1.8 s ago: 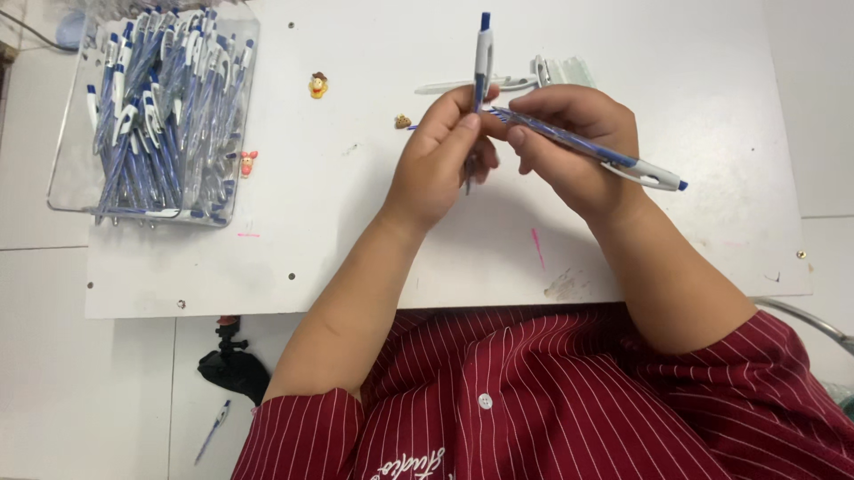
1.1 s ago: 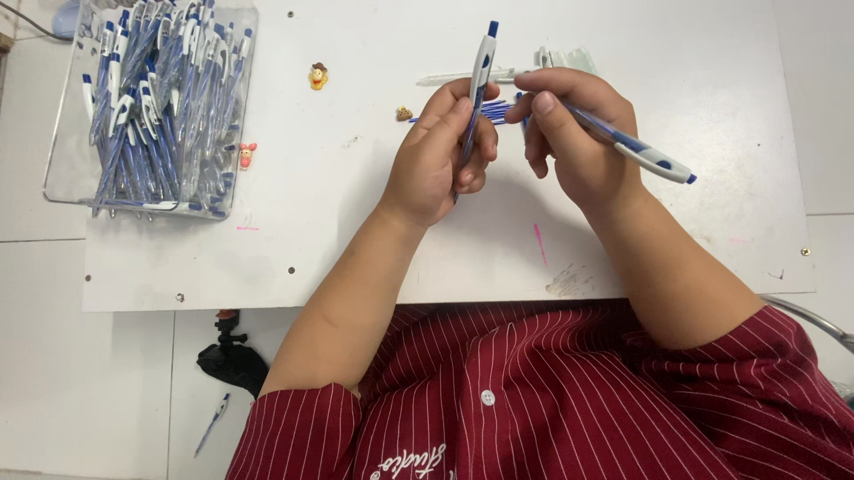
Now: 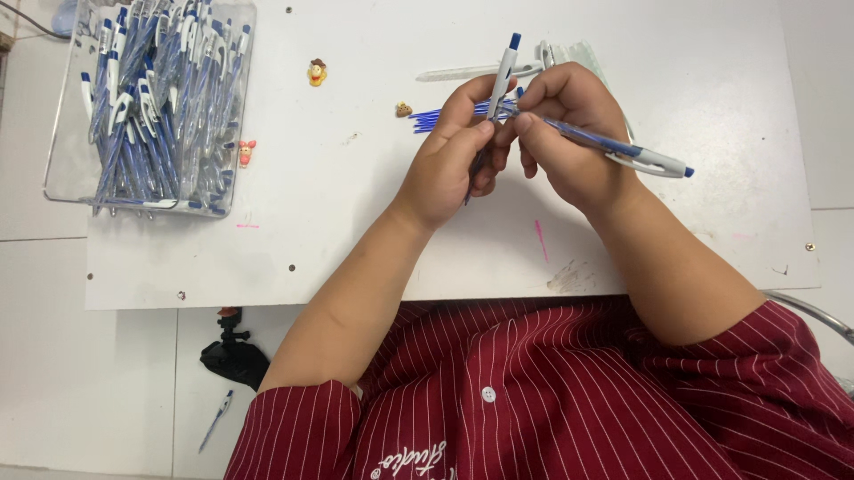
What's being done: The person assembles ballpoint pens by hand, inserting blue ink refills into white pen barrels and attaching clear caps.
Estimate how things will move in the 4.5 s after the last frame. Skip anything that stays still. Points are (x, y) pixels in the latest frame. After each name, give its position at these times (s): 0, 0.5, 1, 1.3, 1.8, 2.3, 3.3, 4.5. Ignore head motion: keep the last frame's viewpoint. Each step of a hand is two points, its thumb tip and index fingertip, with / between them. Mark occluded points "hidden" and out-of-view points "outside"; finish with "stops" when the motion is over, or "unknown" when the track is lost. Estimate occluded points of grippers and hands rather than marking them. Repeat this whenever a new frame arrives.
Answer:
blue and white ballpoint pen: (598, 143) (610, 126) (643, 93) (648, 89) (607, 131) (599, 133) (634, 73) (668, 93)
clear pen barrel with white clip: (488, 123) (486, 126) (489, 159) (477, 158) (466, 149) (471, 155) (471, 146) (561, 71)
blue pen plunger: (514, 43) (513, 41) (542, 86) (543, 79) (518, 50) (527, 64) (576, 86) hidden
left hand: (485, 124)/(514, 81) (484, 125)/(511, 84) (490, 159)/(534, 97) (482, 160)/(526, 87) (466, 147)/(501, 65) (475, 155)/(512, 72) (471, 143)/(502, 73) (473, 99)/(485, 100)
right hand: (519, 120)/(531, 107) (534, 97)/(515, 96) (554, 66)/(550, 91) (564, 50)/(560, 70) (527, 106)/(522, 88) (526, 109)/(528, 95) (569, 44)/(576, 40) (623, 36)/(583, 46)

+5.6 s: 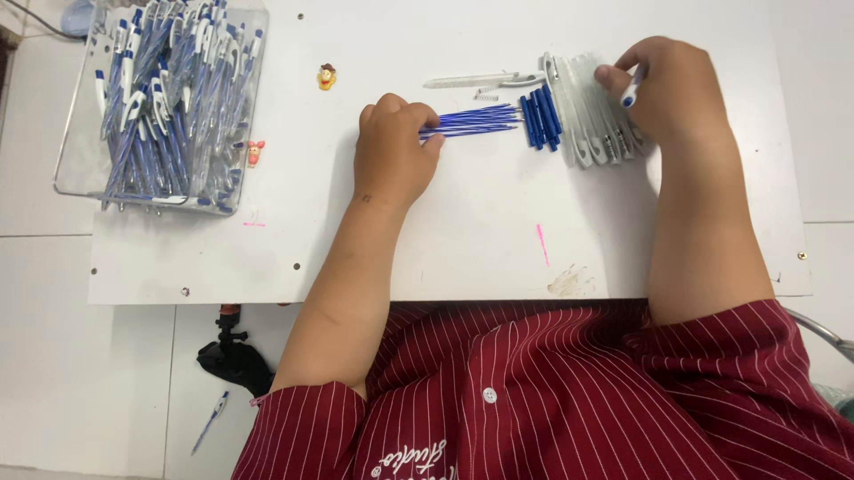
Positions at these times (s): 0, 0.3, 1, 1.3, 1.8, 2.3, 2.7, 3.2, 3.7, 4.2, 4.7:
blue and white ballpoint pen: (638, 77) (652, 71) (648, 72) (650, 72) (614, 105) (645, 96) (648, 91) (596, 130) (602, 125) (615, 106) (650, 95)
clear pen barrel with white clip: hidden hidden hidden (162, 66) (331, 24) (535, 132) (490, 129) (497, 122) (502, 116) (490, 166) (470, 152)
blue pen plunger: hidden hidden hidden hidden hidden (590, 47) (520, 53) (518, 42) (516, 33) (539, 92) (518, 58)
left hand: (436, 136)/(437, 125) (390, 87)/(377, 73) (176, 86)/(169, 83) (170, 84)/(149, 79) (292, 57)/(297, 54) (529, 129)/(541, 116) (486, 100)/(515, 112) (499, 125)/(522, 101) (509, 123)/(519, 79) (497, 166)/(532, 98) (485, 150)/(517, 74)
right hand: (603, 67)/(619, 77) (620, 48)/(633, 69) (618, 55)/(633, 71) (618, 61)/(634, 65) (564, 70)/(574, 56) (572, 62)/(553, 68) (634, 34)/(541, 60) (517, 117)/(513, 98) (524, 107)/(515, 99) (540, 78)/(532, 95) (634, 37)/(555, 45)

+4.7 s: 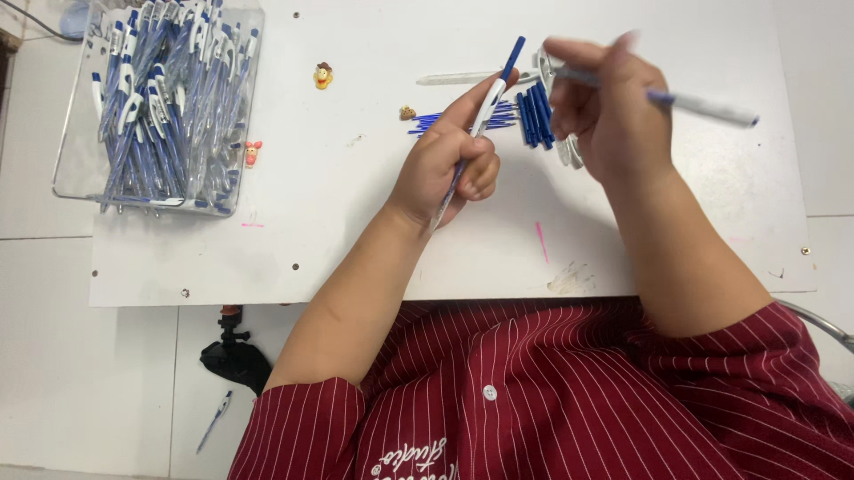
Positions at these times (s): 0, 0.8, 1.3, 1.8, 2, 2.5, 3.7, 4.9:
blue and white ballpoint pen: (647, 93) (594, 131) (617, 115) (640, 100) (651, 106) (603, 134) (564, 107) (757, 71)
clear pen barrel with white clip: (466, 153) (476, 160) (481, 168) (480, 169) (472, 160) (480, 158) (466, 154) (633, 39)
blue pen plunger: (512, 57) (517, 65) (532, 72) (537, 77) (522, 64) (522, 64) (547, 116) hidden
left hand: (480, 151)/(512, 73) (492, 156)/(517, 77) (504, 167)/(527, 85) (504, 162)/(534, 101) (496, 149)/(517, 83) (502, 151)/(514, 85) (466, 114)/(477, 80) (484, 123)/(494, 123)
right hand: (630, 34)/(550, 44) (516, 111)/(526, 102) (563, 58)/(525, 71) (567, 51)/(537, 80) (601, 53)/(541, 53) (524, 112)/(526, 88) (533, 81)/(553, 65) outside/(692, 14)

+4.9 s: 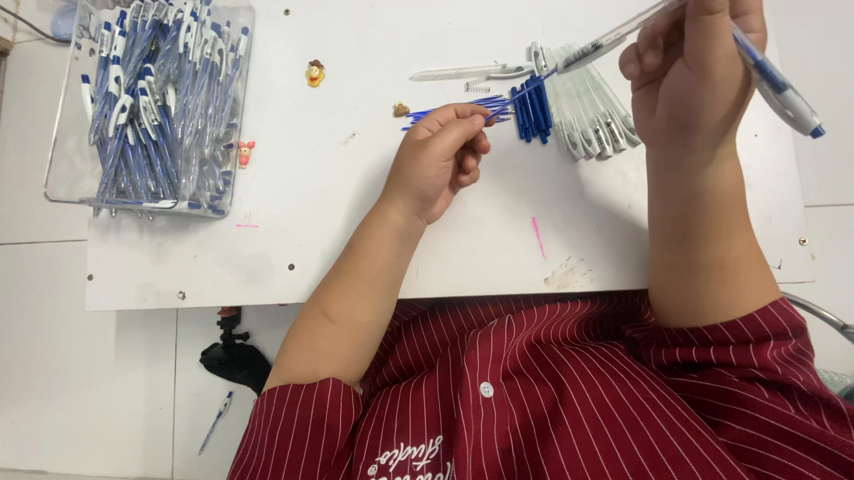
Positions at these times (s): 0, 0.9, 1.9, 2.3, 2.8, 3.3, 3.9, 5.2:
blue and white ballpoint pen: (754, 60) (718, 53) (708, 25) (628, 57) (624, 61) (628, 60) (635, 63) (627, 70)
clear pen barrel with white clip: (627, 29) (631, 23) (652, 67) (630, 98) (622, 99) (622, 99) (622, 99) hidden
blue ink refill: (520, 92) (436, 100) (470, 115) (466, 123) hidden hidden hidden hidden
left hand: (478, 118)/(488, 118) (406, 108)/(415, 106) (434, 124)/(435, 128) (439, 130)/(432, 127) (459, 100)/(447, 107) (441, 89)/(446, 92) (164, 99)/(140, 84) (161, 103)/(142, 101)
right hand: outside/(687, 3) outside/(670, 1) outside/(716, 24) (601, 43)/(621, 56) (600, 41)/(613, 53) (602, 37)/(613, 52) (611, 38)/(621, 46) (611, 52)/(614, 42)

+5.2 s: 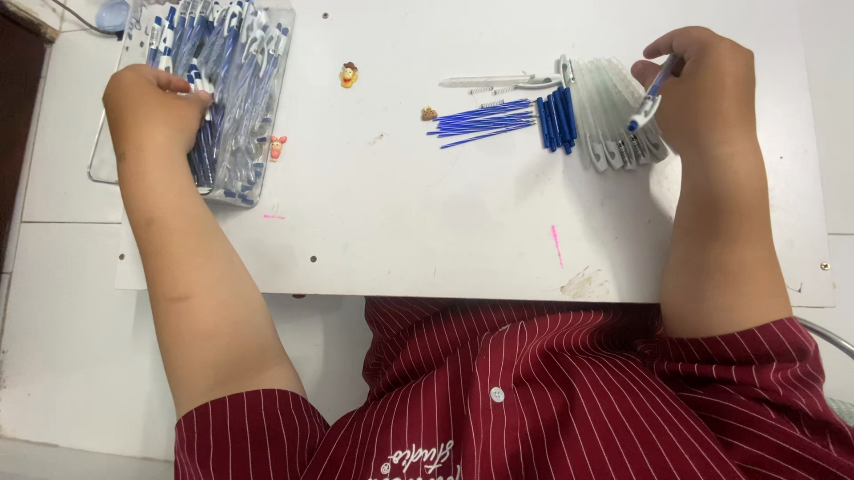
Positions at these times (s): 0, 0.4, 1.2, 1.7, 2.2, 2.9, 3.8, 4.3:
blue and white ballpoint pen: (657, 87) (647, 88) (648, 86) (637, 129) (653, 133) (609, 162) (641, 134) (654, 132)
blue and white ballpoint pen: (203, 123) (205, 126) (204, 124) (339, 92) (492, 124) (504, 150) (506, 137) (507, 149)
left hand: (206, 96)/(188, 93) (217, 93)/(192, 98) (219, 89)/(198, 105) (288, 14)/outside (487, 104)/(517, 87) (494, 148)/(540, 105) (504, 145)/(537, 100) (504, 155)/(535, 101)
right hand: (642, 68)/(645, 60) (632, 70)/(640, 66) (637, 66)/(642, 64) (580, 82)/(561, 70) (583, 86)/(560, 77) (523, 145)/(530, 135) (546, 116)/(550, 120) (600, 68)/(564, 65)

